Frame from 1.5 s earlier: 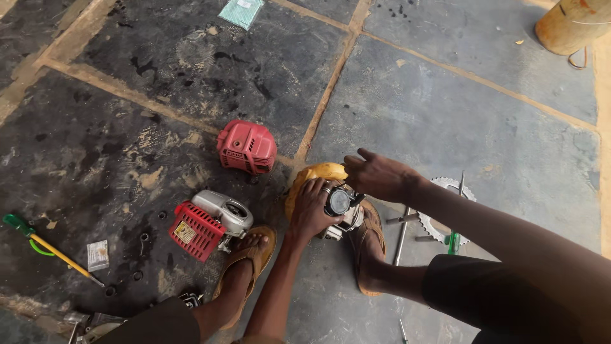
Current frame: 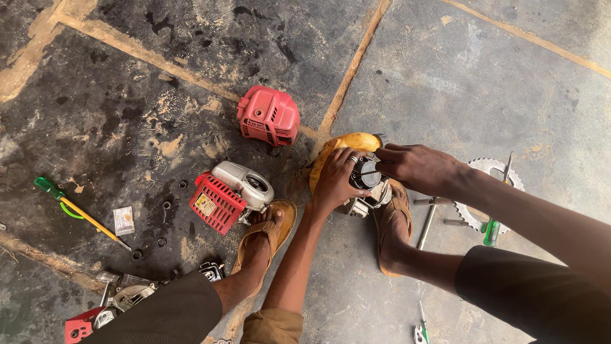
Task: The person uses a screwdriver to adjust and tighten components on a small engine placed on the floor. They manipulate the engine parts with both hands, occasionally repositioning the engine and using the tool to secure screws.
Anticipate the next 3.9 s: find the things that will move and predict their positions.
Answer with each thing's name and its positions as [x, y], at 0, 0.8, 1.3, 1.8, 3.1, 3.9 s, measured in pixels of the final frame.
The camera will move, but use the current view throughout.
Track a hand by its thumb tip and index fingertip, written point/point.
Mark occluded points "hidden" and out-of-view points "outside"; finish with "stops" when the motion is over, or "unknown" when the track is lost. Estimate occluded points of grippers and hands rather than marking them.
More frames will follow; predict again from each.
teal-handled screwdriver: [380, 170] [393, 175] [381, 174] [389, 167] [395, 164] [382, 174]
left hand: [369, 194]/[366, 154] [371, 195]/[362, 149] [371, 195]/[361, 150] [374, 190]/[360, 146] [381, 188]/[364, 143] [372, 193]/[359, 157]
right hand: [391, 175]/[377, 169] [409, 191]/[374, 172] [416, 182]/[374, 180] [378, 157]/[386, 171] [385, 167]/[400, 190] [402, 181]/[382, 169]

